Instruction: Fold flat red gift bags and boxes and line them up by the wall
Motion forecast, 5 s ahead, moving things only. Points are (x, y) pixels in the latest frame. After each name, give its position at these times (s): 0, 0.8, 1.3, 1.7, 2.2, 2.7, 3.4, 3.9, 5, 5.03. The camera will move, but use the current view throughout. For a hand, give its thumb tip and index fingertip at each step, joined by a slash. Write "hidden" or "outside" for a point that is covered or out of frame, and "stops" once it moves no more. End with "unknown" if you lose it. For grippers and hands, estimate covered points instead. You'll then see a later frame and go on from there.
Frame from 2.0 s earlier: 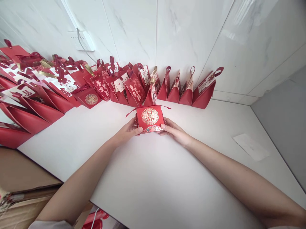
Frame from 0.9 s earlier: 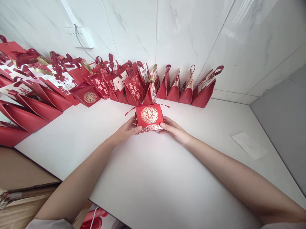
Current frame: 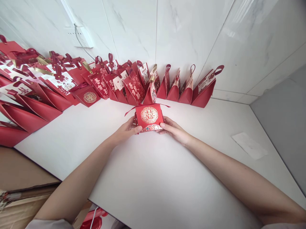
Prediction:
red gift box with cord handles and gold emblem: (150, 118) (149, 118) (150, 118) (149, 118) (149, 118) (149, 119) (150, 118) (144, 117) (142, 115) (142, 115)
left hand: (142, 127)/(142, 115) (142, 127)/(143, 115) (143, 126)/(143, 115) (143, 126)/(143, 115) (143, 127)/(143, 115) (143, 126)/(143, 115) (142, 125)/(143, 115) (141, 126)/(138, 109) (127, 112)/(149, 123) (127, 112)/(149, 123)
right hand: (160, 123)/(156, 118) (160, 123)/(156, 118) (160, 123)/(156, 118) (160, 123)/(156, 118) (160, 123)/(156, 118) (160, 123)/(155, 118) (162, 121)/(157, 116) (167, 122)/(160, 119) (163, 123)/(158, 113) (163, 123)/(158, 113)

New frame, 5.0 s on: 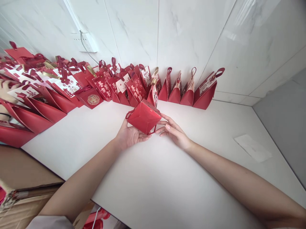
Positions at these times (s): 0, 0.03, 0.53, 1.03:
red gift box with cord handles and gold emblem: (144, 117) (144, 117) (152, 119) (147, 121)
left hand: (129, 114)/(151, 124) (129, 114)/(151, 124) (139, 118)/(149, 123) (138, 118)/(149, 124)
right hand: (165, 125)/(160, 114) (165, 124)/(160, 115) (166, 122)/(163, 118) (163, 131)/(160, 121)

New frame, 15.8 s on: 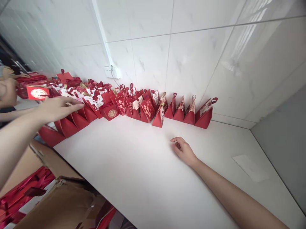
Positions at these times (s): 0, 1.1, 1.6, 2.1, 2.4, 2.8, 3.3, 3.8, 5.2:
red gift box with large ribbon bow: (110, 111) (110, 124) (169, 133) (153, 162) (153, 162) (167, 151) (165, 148) (167, 149) (161, 150)
right hand: (174, 145)/(172, 143) (173, 145)/(170, 143) (179, 137)/(179, 131) (183, 147)/(180, 138) (181, 144)/(178, 138) (185, 145)/(180, 136) (172, 156)/(174, 145) (162, 170)/(158, 170) (179, 147)/(180, 160)

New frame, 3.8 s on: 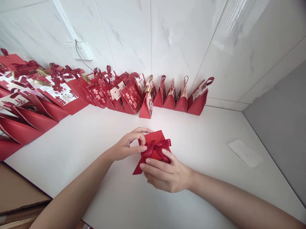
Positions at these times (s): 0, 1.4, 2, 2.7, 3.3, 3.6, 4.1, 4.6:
red gift box with large ribbon bow: (155, 149) (148, 152) (146, 149) (146, 148) (146, 148) (145, 148) (149, 151) (154, 156)
left hand: (147, 148)/(141, 149) (143, 134)/(142, 147) (139, 131)/(138, 146) (140, 131)/(140, 145) (141, 130)/(136, 145) (146, 139)/(132, 144) (147, 148)/(138, 149) (152, 166)/(142, 154)
right hand: (149, 178)/(145, 180) (169, 147)/(171, 162) (152, 171)/(157, 182) (153, 168)/(155, 179) (156, 165)/(156, 177) (160, 161)/(162, 178) (179, 135)/(176, 140) (165, 141)/(167, 152)

